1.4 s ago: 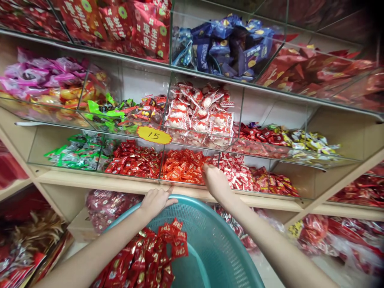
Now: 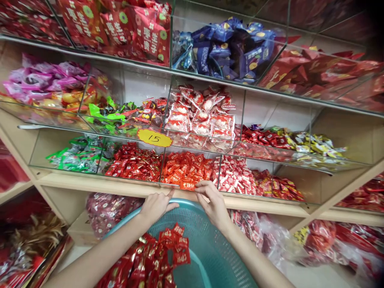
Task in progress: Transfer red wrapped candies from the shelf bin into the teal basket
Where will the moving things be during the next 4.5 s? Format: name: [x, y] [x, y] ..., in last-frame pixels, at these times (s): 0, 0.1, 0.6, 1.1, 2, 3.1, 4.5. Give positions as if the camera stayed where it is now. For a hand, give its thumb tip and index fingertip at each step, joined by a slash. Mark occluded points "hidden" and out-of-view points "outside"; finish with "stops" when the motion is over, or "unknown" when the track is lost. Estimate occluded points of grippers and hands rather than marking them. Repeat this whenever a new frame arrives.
teal plastic basket: [183, 249] [182, 250] [177, 259] [176, 261] [184, 255] [177, 259] [184, 247]
red wrapped candy: [188, 186] [187, 186] [179, 213] [179, 229] [178, 231] hidden hidden
right hand: [198, 193]/[194, 192] [199, 195]/[194, 194] [187, 215]/[181, 216] [186, 233]/[181, 228] [202, 177]/[198, 175] [176, 223]/[179, 223] [186, 181]/[191, 181]

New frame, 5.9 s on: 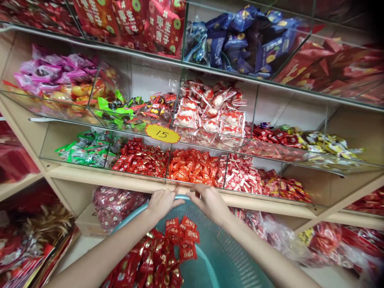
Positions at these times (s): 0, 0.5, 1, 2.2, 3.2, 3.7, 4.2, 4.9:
teal plastic basket: [186, 246] [185, 244] [185, 238] [183, 246] [184, 246] [184, 244] [184, 243] [186, 238]
red wrapped candy: hidden hidden [181, 172] [185, 222] [187, 221] [186, 221] hidden hidden
right hand: [188, 194]/[190, 195] [178, 176]/[180, 172] [180, 175]/[179, 169] [184, 212]/[188, 216] [189, 220]/[187, 217] [187, 220]/[185, 216] [187, 209]/[189, 217] [202, 168]/[198, 169]

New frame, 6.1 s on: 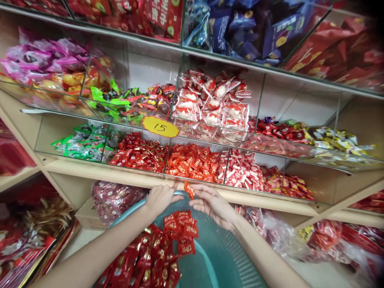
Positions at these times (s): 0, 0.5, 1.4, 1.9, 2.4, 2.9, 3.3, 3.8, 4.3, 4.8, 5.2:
teal plastic basket: [181, 244] [178, 251] [182, 242] [184, 240] [184, 240] [179, 250] [174, 254] [176, 250] [176, 239] stops
red wrapped candy: [189, 190] [184, 219] hidden hidden hidden hidden hidden hidden hidden hidden hidden
red wrapped candy: hidden hidden hidden hidden [203, 172] [181, 209] [173, 224] [169, 226] hidden hidden hidden
left hand: [182, 197]/[178, 182] [182, 198]/[177, 183] [180, 198]/[176, 182] [179, 198]/[176, 182] [179, 198]/[176, 182] [177, 199]/[177, 182] [175, 200]/[175, 191] [176, 199]/[165, 204] stops
right hand: [195, 190]/[190, 186] [186, 228]/[181, 219] [172, 236]/[179, 226] [204, 172]/[208, 179] [205, 168]/[205, 174] [186, 203]/[188, 201] [180, 226]/[174, 228] [172, 236]/[166, 234] [193, 185]/[189, 184] [203, 174]/[205, 170] [200, 174]/[204, 168]

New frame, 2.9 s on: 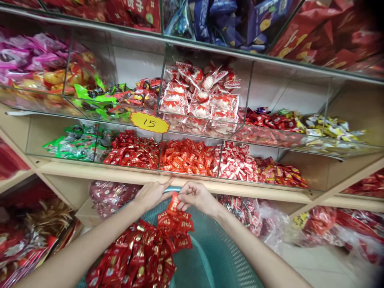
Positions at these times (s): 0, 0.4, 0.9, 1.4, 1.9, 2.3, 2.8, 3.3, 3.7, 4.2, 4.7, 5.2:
teal plastic basket: [175, 242] [171, 246] [172, 242] [172, 232] [171, 230] [172, 230] [174, 231] [172, 237] [170, 243] [172, 233] stops
red wrapped candy: [175, 203] [169, 218] [165, 220] hidden hidden hidden hidden hidden hidden hidden hidden hidden
red wrapped candy: hidden hidden hidden hidden hidden hidden [199, 157] [178, 184] [170, 215] hidden hidden hidden
left hand: [173, 194]/[173, 178] [170, 195]/[170, 186] [172, 194]/[161, 200] stops
right hand: [179, 197]/[182, 196] [176, 219]/[170, 222] [169, 230]/[163, 228] [186, 179]/[183, 179] [198, 168]/[200, 165] [195, 168]/[199, 162] [200, 156]/[198, 154] [183, 188]/[178, 179] [177, 227]/[173, 223] [184, 174]/[185, 177] [197, 166]/[202, 162] [194, 168]/[195, 164]

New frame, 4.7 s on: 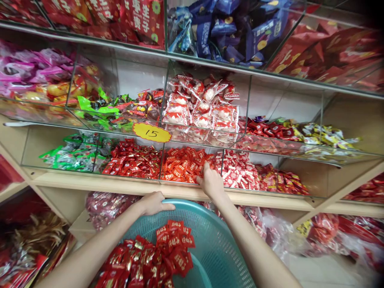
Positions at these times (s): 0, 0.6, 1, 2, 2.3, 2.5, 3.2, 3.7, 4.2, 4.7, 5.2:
teal plastic basket: [174, 248] [175, 248] [175, 253] [173, 252] [174, 251] [173, 248] [174, 250] [174, 251] [173, 254] [172, 257] [171, 257]
red wrapped candy: hidden [199, 175] [174, 200] [172, 223] hidden hidden hidden hidden hidden hidden hidden
red wrapped candy: hidden hidden hidden hidden hidden hidden hidden [193, 177] [183, 191] [176, 203] [172, 205]
right hand: [199, 175]/[204, 170] [197, 177]/[198, 173] [181, 203]/[183, 197] [175, 231]/[175, 225] [187, 178]/[188, 179] [189, 176]/[198, 170] [199, 177]/[197, 178] [192, 181]/[190, 170] [174, 198]/[172, 184] [171, 208]/[168, 202] [172, 208]/[171, 205]

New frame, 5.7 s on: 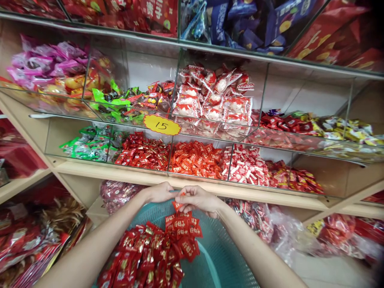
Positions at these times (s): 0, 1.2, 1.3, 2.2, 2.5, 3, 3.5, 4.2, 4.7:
teal plastic basket: [179, 244] [182, 238] [182, 237] [182, 230] [184, 228] [183, 228] [182, 237] [181, 238] [180, 234]
red wrapped candy: [178, 206] [174, 214] [174, 215] hidden hidden hidden hidden hidden hidden
red wrapped candy: hidden hidden hidden hidden hidden [187, 166] [191, 193] [194, 215] hidden
right hand: [176, 199]/[178, 200] [178, 212]/[175, 210] [179, 211]/[176, 211] [186, 167]/[192, 173] [186, 167]/[190, 171] [187, 164]/[190, 169] [196, 194]/[197, 197] [191, 212]/[197, 220] unknown

